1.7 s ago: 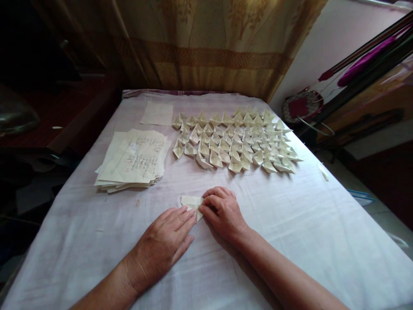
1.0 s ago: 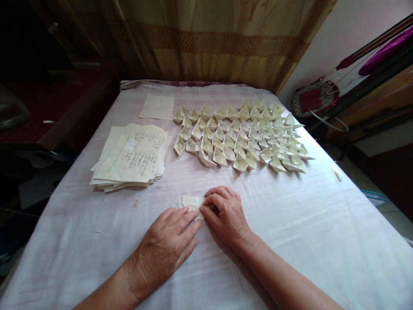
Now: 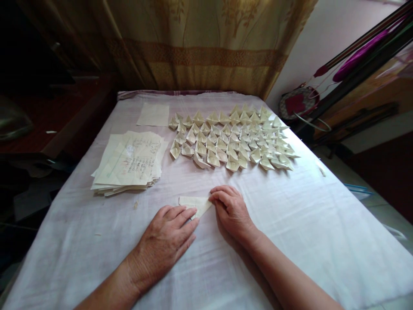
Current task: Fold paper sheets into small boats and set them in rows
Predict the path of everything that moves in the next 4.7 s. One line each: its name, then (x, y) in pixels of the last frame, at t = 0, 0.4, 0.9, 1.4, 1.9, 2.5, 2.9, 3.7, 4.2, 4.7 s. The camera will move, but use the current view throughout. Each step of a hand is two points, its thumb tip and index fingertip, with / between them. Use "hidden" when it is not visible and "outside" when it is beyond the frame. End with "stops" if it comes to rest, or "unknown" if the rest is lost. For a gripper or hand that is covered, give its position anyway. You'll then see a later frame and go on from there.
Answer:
small folded cream paper: (195, 207) (196, 208) (195, 209) (196, 207) (197, 210) (196, 207) (193, 207) (201, 211) stops
left hand: (194, 232)/(201, 222) (192, 231)/(200, 224) (184, 218)/(191, 211) (188, 211)/(188, 210) (189, 217)/(193, 214) (188, 211)/(193, 206) (188, 212)/(192, 198) (196, 208)/(199, 210) (198, 220)/(200, 211) (197, 217)/(200, 214)
right hand: (215, 198)/(209, 202) (210, 217)/(201, 215) (200, 220)/(198, 214) (201, 220)/(199, 211) (204, 215)/(199, 210) (202, 214)/(199, 213) (197, 222)/(196, 221) (212, 208)/(209, 211) (213, 214)/(207, 210) (211, 207)/(208, 211)

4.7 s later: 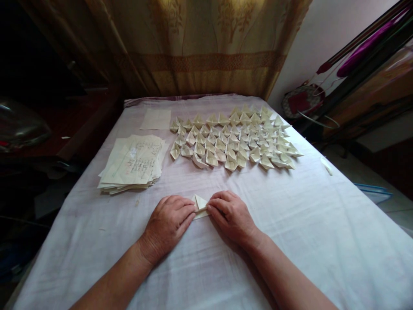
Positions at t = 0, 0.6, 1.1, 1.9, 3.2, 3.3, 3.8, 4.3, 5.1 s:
small folded cream paper: (200, 208) (200, 208) (198, 209) (194, 208) (202, 208) (202, 208) (204, 198) (195, 205) (190, 211)
left hand: (194, 215)/(197, 213) (195, 209)/(196, 210) (188, 207)/(193, 208) (185, 211)/(188, 211) (196, 206)/(200, 202) (198, 206)/(200, 201) (204, 197)/(199, 201) (183, 209)/(190, 210) (182, 224)/(183, 226)
right hand: (208, 205)/(206, 210) (206, 203)/(210, 207) (209, 202)/(206, 205) (200, 205)/(207, 205) (207, 207)/(207, 201) (207, 207)/(206, 200) (207, 203)/(202, 201) (205, 204)/(202, 205) (202, 213)/(198, 213)

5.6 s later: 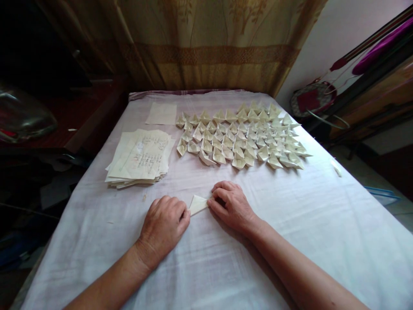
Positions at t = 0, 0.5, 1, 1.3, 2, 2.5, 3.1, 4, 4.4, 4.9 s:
left hand: (186, 210)/(183, 217) (186, 212)/(183, 218) (190, 217)/(198, 213) (184, 218)/(197, 214) (181, 223)/(185, 220) (190, 210)/(188, 208) (194, 213)/(194, 216) (191, 212)/(188, 197) (191, 211)/(184, 197) (192, 210)/(185, 199)
right hand: (209, 201)/(214, 204) (209, 201)/(212, 201) (202, 205)/(209, 202) (210, 201)/(209, 202) (212, 200)/(208, 202) (212, 201)/(208, 200) (208, 206)/(205, 211) (212, 203)/(209, 207) (216, 202)/(208, 203) (209, 207)/(203, 208)

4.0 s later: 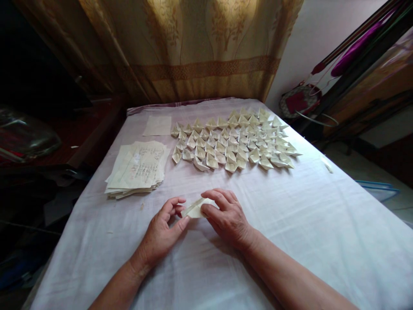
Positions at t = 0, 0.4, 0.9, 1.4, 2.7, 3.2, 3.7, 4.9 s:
small folded cream paper: (197, 208) (194, 207) (191, 206) (188, 209) (194, 210) (195, 210) (188, 205) (196, 216)
left hand: (186, 217)/(184, 202) (185, 215)/(179, 203) (186, 214)/(181, 205) (184, 208)/(179, 211) (186, 212)/(183, 214) (189, 217)/(188, 215) (188, 213)/(183, 213) (182, 218)/(188, 218)
right hand: (205, 206)/(203, 211) (208, 205)/(201, 207) (202, 210)/(195, 211) (199, 214)/(193, 216) (203, 212)/(201, 204) (202, 213)/(199, 201) (207, 206)/(202, 199) (210, 218)/(198, 212)

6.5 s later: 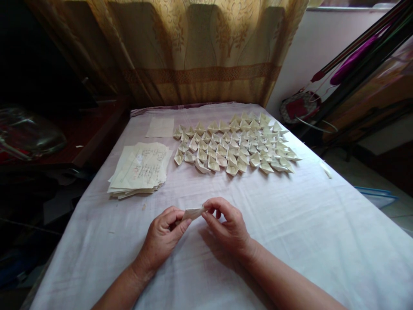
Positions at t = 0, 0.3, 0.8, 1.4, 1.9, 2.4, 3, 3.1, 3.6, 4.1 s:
small folded cream paper: (193, 214) (193, 213) (194, 214) (194, 208) (195, 208) (193, 207) (191, 204) (191, 205) stops
left hand: (190, 219)/(192, 222) (189, 218)/(191, 224) (187, 217)/(191, 217) (183, 215)/(180, 204) (183, 213)/(182, 217) (182, 212)/(179, 217) (183, 208)/(180, 204) (183, 208)/(179, 205) (185, 208)/(179, 206) (186, 211)/(184, 205)
right hand: (206, 212)/(204, 211) (206, 213)/(204, 210) (206, 212)/(204, 215) (208, 206)/(209, 213) (209, 205)/(210, 212) (209, 206)/(210, 204) (206, 209)/(205, 207) (205, 209)/(205, 201) (203, 212)/(204, 205) (204, 211)/(203, 206)

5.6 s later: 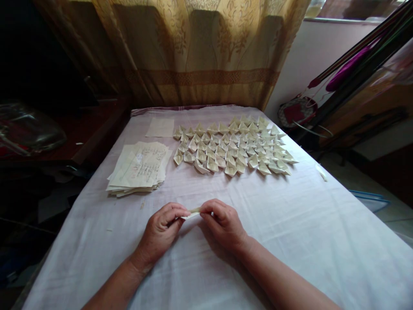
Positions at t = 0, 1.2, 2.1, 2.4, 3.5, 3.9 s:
small folded cream paper: (192, 214) (177, 218) (181, 225) (190, 209) stops
left hand: (183, 217)/(192, 218) (187, 216)/(191, 218) (191, 225)/(193, 228) (181, 209)/(181, 199) (176, 210)/(175, 209) (179, 210)/(177, 214)
right hand: (204, 213)/(201, 217) (198, 219)/(189, 216) (196, 224)/(196, 233) (204, 211)/(205, 220) (206, 209)/(206, 218) (208, 209)/(207, 217)

